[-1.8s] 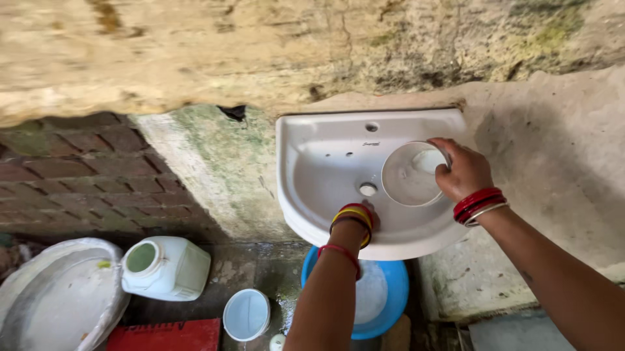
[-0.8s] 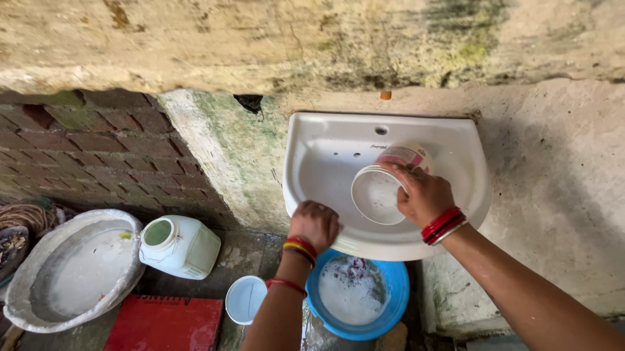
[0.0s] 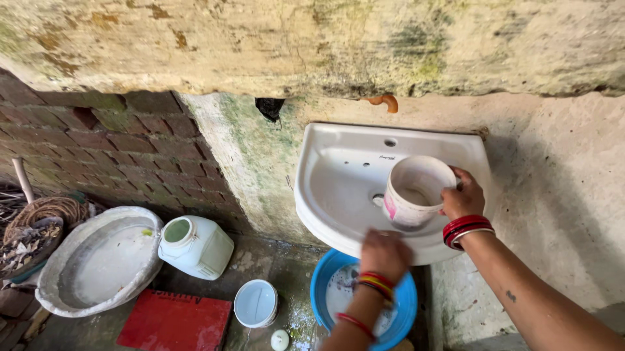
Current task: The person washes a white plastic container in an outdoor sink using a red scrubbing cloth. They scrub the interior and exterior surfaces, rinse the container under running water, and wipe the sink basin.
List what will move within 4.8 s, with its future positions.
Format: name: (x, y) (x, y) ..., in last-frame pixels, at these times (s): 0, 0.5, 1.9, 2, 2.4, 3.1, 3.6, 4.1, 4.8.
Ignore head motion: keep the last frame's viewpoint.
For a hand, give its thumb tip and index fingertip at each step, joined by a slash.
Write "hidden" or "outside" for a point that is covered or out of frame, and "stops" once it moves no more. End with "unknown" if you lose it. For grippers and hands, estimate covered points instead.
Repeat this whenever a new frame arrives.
white plastic container with pink label: (416, 192) (403, 193) (248, 204) (247, 196) (250, 185) (295, 195) (321, 181) (367, 198) (376, 202)
black scrubbing cloth: (270, 107) (270, 107) (270, 107) (270, 107) (271, 115) (339, 186) (331, 179) hidden hidden
left hand: (402, 241)/(393, 236) (356, 222)/(348, 217) (258, 219)/(236, 213) (258, 212)/(236, 207) (261, 204)/(241, 195) (316, 234)/(315, 213) (326, 219)/(325, 194) (356, 226)/(360, 212) (365, 223)/(368, 212)
right hand: (445, 191)/(447, 168) (433, 190)/(432, 169) (281, 153)/(287, 145) (278, 134)/(287, 124) (288, 112)/(291, 108) (321, 221)/(324, 223) (348, 184)/(349, 181) (373, 214)/(377, 216) (387, 223)/(391, 221)

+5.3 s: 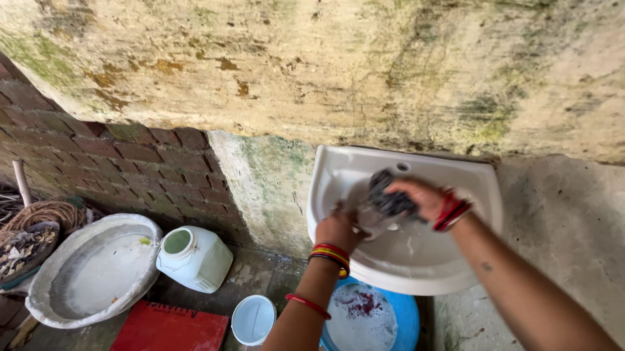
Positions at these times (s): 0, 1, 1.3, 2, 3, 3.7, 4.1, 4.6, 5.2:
white plastic container with pink label: (368, 211) (325, 204) (293, 214) (297, 246) (317, 225) (363, 184) (351, 173) (356, 173) (275, 208)
black scrubbing cloth: (389, 195) (376, 173) (329, 186) (336, 229) (413, 247) (449, 229) (469, 218) (442, 226) (406, 256)
left hand: (369, 235)/(357, 220) (334, 233)/(310, 222) (303, 242)/(279, 231) (306, 271)/(283, 261) (327, 243)/(328, 231) (381, 219)/(380, 209) (360, 203)/(362, 192) (349, 199)/(344, 184) (285, 227)/(268, 230)
right hand: (394, 189)/(386, 192) (377, 186)/(382, 178) (327, 210)/(333, 196) (353, 234)/(351, 222) (391, 247)/(408, 257) (371, 273)/(369, 270) (443, 237)/(452, 220) (418, 234)/(422, 208) (395, 264)/(403, 263)

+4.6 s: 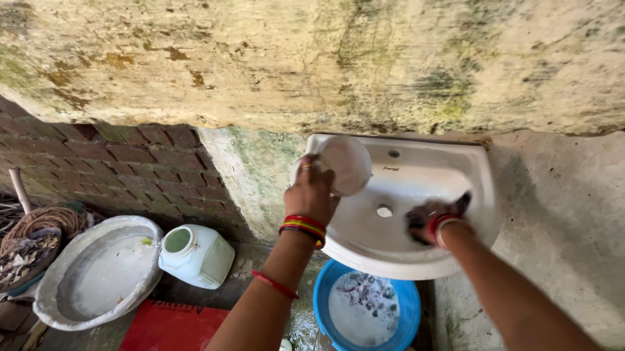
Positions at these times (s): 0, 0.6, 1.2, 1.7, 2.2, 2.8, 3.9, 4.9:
white plastic container with pink label: (335, 168) (259, 205) (284, 259) (302, 267) (288, 267) (243, 293) (253, 300) (253, 300)
black scrubbing cloth: (433, 217) (397, 248) (339, 241) (329, 230) (297, 255) (266, 282) (335, 214) (411, 219)
left hand: (334, 195)/(328, 180) (272, 226)/(255, 231) (291, 277)/(276, 276) (306, 287)/(291, 282) (295, 291)/(281, 285) (242, 311)/(236, 303) (339, 225)/(338, 212) (341, 223)/(334, 209)
right hand: (411, 226)/(414, 200) (386, 258)/(396, 257) (338, 263)/(341, 230) (328, 250)/(334, 214) (303, 261)/(295, 245) (266, 293)/(269, 282) (340, 228)/(344, 213) (408, 225)/(411, 221)

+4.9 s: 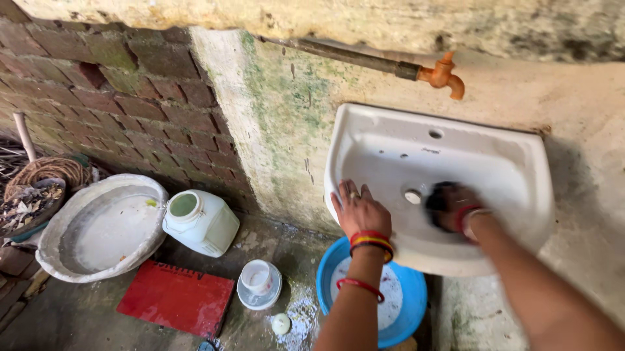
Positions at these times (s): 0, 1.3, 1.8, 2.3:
black scrubbing cloth: (442, 205) (444, 206) (418, 230) (366, 198)
left hand: (371, 201)/(362, 185) (355, 205)/(352, 175) (354, 204)/(357, 176) (357, 205)/(359, 179)
right hand: (439, 211)/(441, 207) (438, 215)/(434, 186) (433, 234)/(426, 213) (381, 223)/(379, 201)

